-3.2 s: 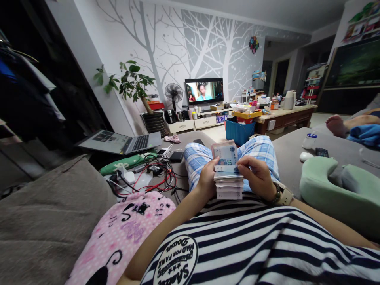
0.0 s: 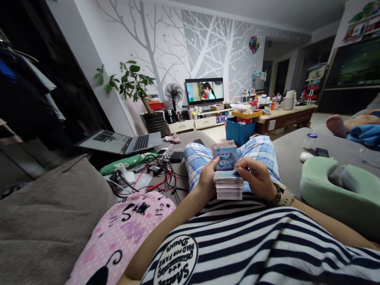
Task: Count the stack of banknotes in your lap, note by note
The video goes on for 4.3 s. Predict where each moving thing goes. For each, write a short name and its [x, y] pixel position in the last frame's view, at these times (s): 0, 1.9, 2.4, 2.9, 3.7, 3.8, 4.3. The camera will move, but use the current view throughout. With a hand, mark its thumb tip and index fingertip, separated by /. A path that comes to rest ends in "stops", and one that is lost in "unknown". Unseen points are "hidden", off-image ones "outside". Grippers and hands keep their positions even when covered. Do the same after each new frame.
right hand: [238, 169]/[237, 176] [240, 161]/[240, 170] [238, 165]/[238, 171] [238, 167]/[237, 171] [237, 171]/[237, 178] [239, 172]/[237, 179] [235, 174]/[238, 178]

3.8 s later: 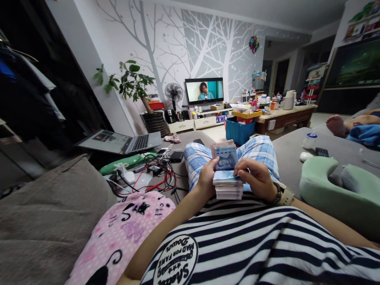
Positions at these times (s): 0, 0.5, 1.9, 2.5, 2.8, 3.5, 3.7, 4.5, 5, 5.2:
right hand: [238, 171]/[236, 178] [235, 174]/[238, 178] [238, 162]/[242, 170] [239, 166]/[237, 172] [240, 169]/[237, 175] [238, 158]/[247, 166] [240, 154]/[246, 167] [240, 160]/[240, 169] [238, 165]/[237, 170] [238, 166]/[236, 171]

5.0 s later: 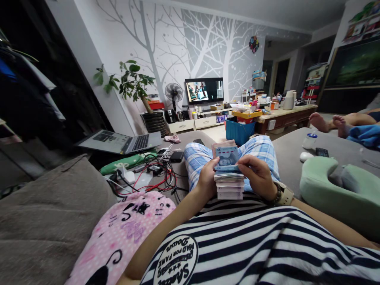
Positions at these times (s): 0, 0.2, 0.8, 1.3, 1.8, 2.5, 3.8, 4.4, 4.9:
left hand: [223, 152]/[228, 154] [220, 157]/[224, 156] [222, 157]/[221, 158] [223, 157]/[224, 157] [225, 161]/[227, 160] [225, 154]/[229, 156] [224, 156]/[229, 156] [225, 157]/[222, 160] [223, 159]/[220, 163]
right hand: [239, 165]/[237, 170] [238, 166]/[236, 171] [238, 172]/[238, 180] [235, 176]/[240, 184] [236, 161]/[246, 167] [239, 160]/[243, 170] [239, 162]/[238, 167] [239, 164]/[237, 169] [239, 167]/[238, 174]

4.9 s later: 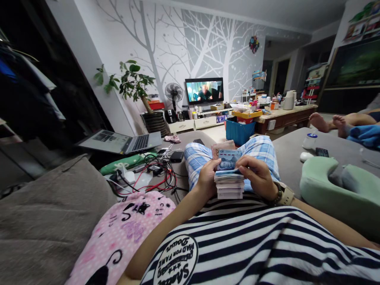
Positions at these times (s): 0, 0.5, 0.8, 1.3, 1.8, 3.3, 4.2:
left hand: [223, 158]/[220, 163] [224, 159]/[221, 162] [226, 162]/[226, 158] [225, 156]/[229, 157] [224, 155]/[230, 152] [221, 158]/[222, 157] [228, 161]/[230, 156]
right hand: [239, 167]/[238, 174] [236, 167]/[244, 177] [237, 157]/[246, 166] [240, 159]/[242, 169] [238, 164]/[237, 170] [235, 169]/[241, 179] [236, 155]/[242, 162]

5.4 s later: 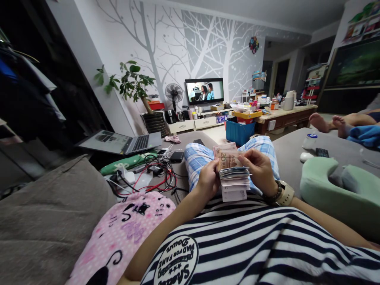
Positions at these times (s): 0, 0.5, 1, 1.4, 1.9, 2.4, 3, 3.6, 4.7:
right hand: [238, 156]/[243, 163] [237, 159]/[238, 162] [239, 162]/[238, 169] [239, 167]/[237, 172] [237, 165]/[241, 171] [237, 156]/[244, 166] [239, 154]/[243, 166] stops

